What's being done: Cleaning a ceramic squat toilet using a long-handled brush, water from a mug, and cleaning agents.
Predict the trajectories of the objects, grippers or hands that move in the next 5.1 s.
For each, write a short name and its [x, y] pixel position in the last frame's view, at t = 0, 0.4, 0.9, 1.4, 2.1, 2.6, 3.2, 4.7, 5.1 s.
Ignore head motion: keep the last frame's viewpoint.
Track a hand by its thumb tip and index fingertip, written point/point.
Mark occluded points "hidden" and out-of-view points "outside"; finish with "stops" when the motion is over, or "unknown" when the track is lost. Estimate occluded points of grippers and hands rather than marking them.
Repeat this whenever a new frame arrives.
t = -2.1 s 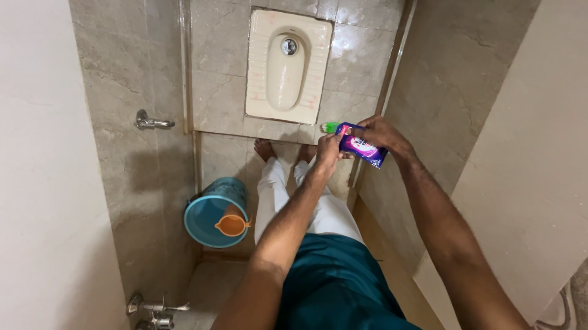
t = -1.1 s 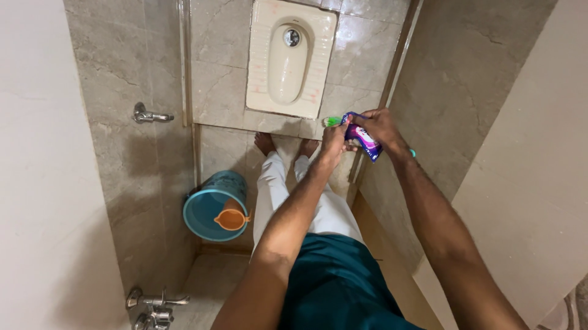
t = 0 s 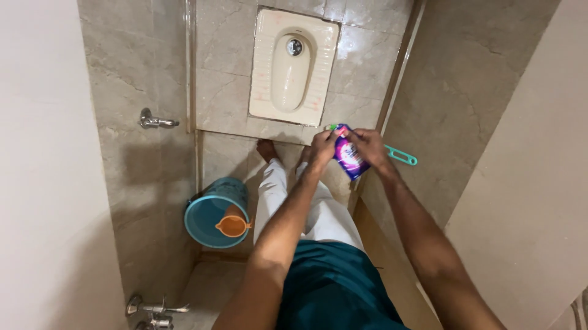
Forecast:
purple detergent sachet: [349, 153] [303, 153] [281, 124] [279, 97] [274, 108] [270, 113] [274, 124] [311, 140] [312, 144]
left hand: [339, 130]/[339, 137] [295, 131]/[293, 135] [265, 108]/[271, 113] [256, 81]/[267, 87] [251, 90]/[263, 98] [251, 97]/[262, 103] [255, 104]/[261, 108] [302, 121]/[307, 125] [303, 122]/[309, 131]
right hand: [346, 132]/[349, 142] [298, 134]/[299, 144] [270, 104]/[271, 109] [268, 77]/[267, 80] [261, 86]/[263, 86] [252, 90]/[254, 95] [265, 107]/[268, 113] [306, 119]/[303, 122] [306, 118]/[305, 126]

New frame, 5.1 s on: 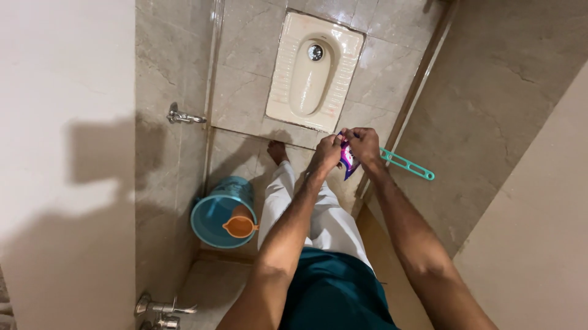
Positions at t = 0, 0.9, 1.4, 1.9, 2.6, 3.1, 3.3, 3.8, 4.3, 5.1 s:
purple detergent sachet: [347, 156] [353, 159] [334, 178] [259, 243] outside outside outside outside outside hidden
left hand: [341, 134]/[344, 143] [352, 158]/[342, 151] [332, 185]/[324, 179] [253, 263]/[248, 258] outside outside outside outside outside [313, 268]/[312, 262]
right hand: [344, 130]/[342, 137] [361, 158]/[360, 162] [349, 183]/[344, 179] [272, 247]/[267, 240] outside outside outside outside outside [345, 230]/[345, 232]

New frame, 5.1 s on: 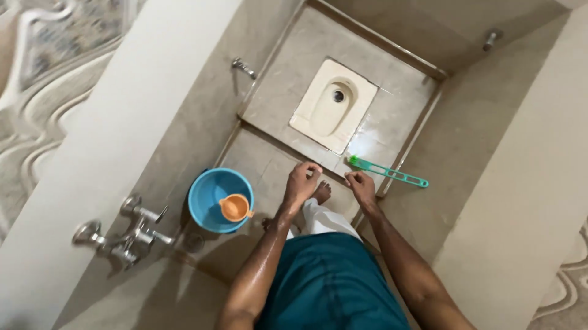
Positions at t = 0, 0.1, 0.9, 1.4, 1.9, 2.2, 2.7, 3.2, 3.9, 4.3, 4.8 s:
teal long-handled brush with green bristles: [388, 172] [388, 172] [388, 172] [355, 184] [332, 182] [337, 170] [322, 176] [342, 144] [344, 141] [320, 178] [338, 148]
left hand: [320, 171]/[319, 170] [339, 166]/[339, 164] [362, 166]/[361, 163] [357, 184]/[349, 179] [338, 186]/[330, 171] [339, 175]/[335, 159] [332, 171]/[325, 158] [346, 148]/[339, 136] [349, 142]/[343, 130] [329, 172]/[322, 161] [345, 146]/[339, 133]
right hand: [347, 174]/[347, 180] [366, 170]/[366, 172] [399, 178]/[402, 168] [360, 201]/[365, 197] [324, 200]/[322, 199] [329, 185]/[326, 187] [312, 193]/[309, 197] [332, 163]/[330, 169] [329, 160]/[324, 167] [304, 194]/[301, 198] [324, 168]/[324, 169]

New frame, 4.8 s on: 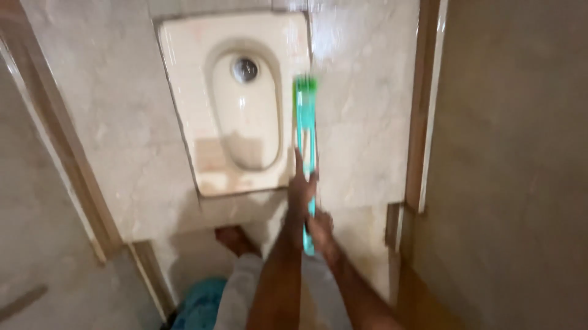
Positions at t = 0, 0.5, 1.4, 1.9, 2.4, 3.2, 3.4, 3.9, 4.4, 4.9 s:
teal long-handled brush with green bristles: [307, 163] [305, 137] [321, 122] [309, 196] [297, 116] [298, 110] [292, 106] [204, 118] [189, 120] [266, 106]
left hand: [317, 167]/[293, 147] [315, 148]/[291, 126] [329, 138]/[309, 112] [322, 198]/[301, 180] [310, 131]/[285, 110] [308, 124]/[282, 98] [301, 120]/[276, 94] [223, 126]/[187, 111] [208, 129]/[172, 111] [265, 123]/[240, 96]
right hand: [307, 211]/[308, 211] [297, 192]/[305, 185] [309, 184]/[305, 185] [305, 205]/[306, 207] [296, 175]/[296, 179] [295, 167]/[291, 171] [285, 160]/[281, 164] [225, 174]/[225, 179] [205, 174]/[206, 181] [251, 164]/[248, 165]

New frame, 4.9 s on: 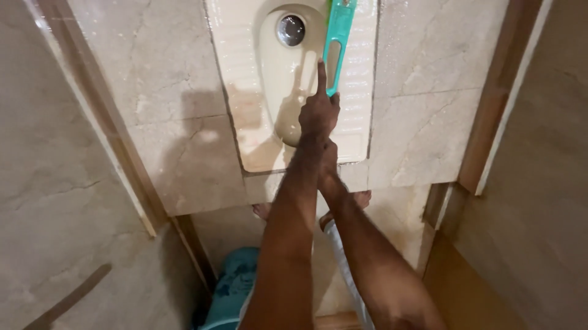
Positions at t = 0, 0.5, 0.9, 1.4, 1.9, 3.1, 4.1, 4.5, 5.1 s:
teal long-handled brush with green bristles: [333, 73] [260, 150] [270, 139] [285, 205] [268, 161] [285, 191] [317, 217] [298, 201] [350, 185]
left hand: [333, 93]/[309, 61] [275, 158]/[242, 137] [285, 154]/[253, 133] [293, 212]/[267, 197] [282, 174]/[252, 159] [298, 201]/[270, 187] [302, 212]/[277, 200] [312, 206]/[284, 197] [275, 190]/[269, 188]
right hand: [310, 138]/[305, 139] [272, 203]/[272, 209] [277, 196]/[275, 206] [288, 249]/[292, 246] [275, 216]/[280, 215] [299, 237]/[300, 237] [325, 254]/[325, 259] [318, 236]/[322, 237] [378, 215]/[394, 213]

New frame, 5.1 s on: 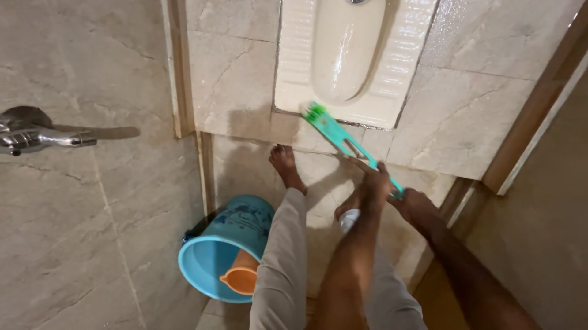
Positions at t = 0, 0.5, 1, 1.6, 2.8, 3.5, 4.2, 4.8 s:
teal long-handled brush with green bristles: [366, 161] [364, 177] [346, 169] [421, 201] [318, 168] [341, 186] [387, 156] [378, 150]
left hand: [291, 147]/[287, 144] [378, 178]/[342, 176] [362, 171]/[329, 166] [437, 205]/[399, 188] [339, 180]/[305, 169] [360, 199]/[334, 175] [394, 175]/[377, 143] [387, 169]/[373, 134]
right hand: [385, 198]/[402, 204] [388, 215]/[402, 218] [374, 210]/[379, 205] [436, 241]/[437, 252] [343, 215]/[351, 216] [344, 236]/[345, 244] [365, 206]/[362, 209] [360, 197]/[362, 196]

